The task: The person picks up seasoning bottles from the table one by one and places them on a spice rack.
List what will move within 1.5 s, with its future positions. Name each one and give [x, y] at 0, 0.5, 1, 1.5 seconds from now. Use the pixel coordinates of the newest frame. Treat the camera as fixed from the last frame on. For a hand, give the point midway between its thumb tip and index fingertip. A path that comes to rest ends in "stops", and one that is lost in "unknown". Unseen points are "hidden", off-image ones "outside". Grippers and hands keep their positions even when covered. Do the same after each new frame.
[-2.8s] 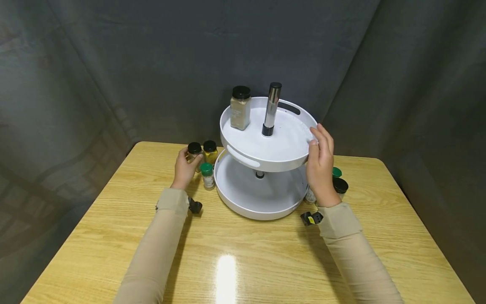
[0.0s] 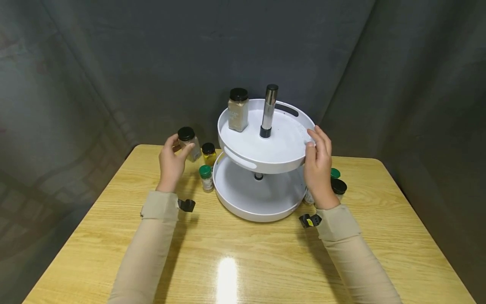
black-capped jar of gray seasoning: [190, 144] [190, 135] [192, 127] [196, 114]
left hand: [188, 139] [186, 128] [190, 120] [194, 106]

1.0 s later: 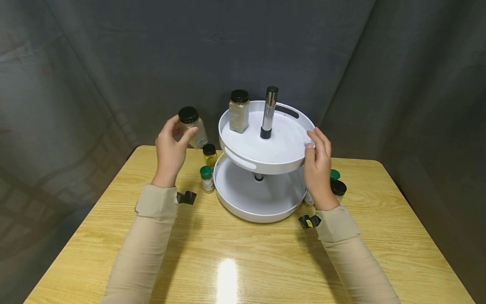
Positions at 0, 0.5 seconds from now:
black-capped jar of gray seasoning: [194, 128] [198, 115]
left hand: [191, 121] [195, 107]

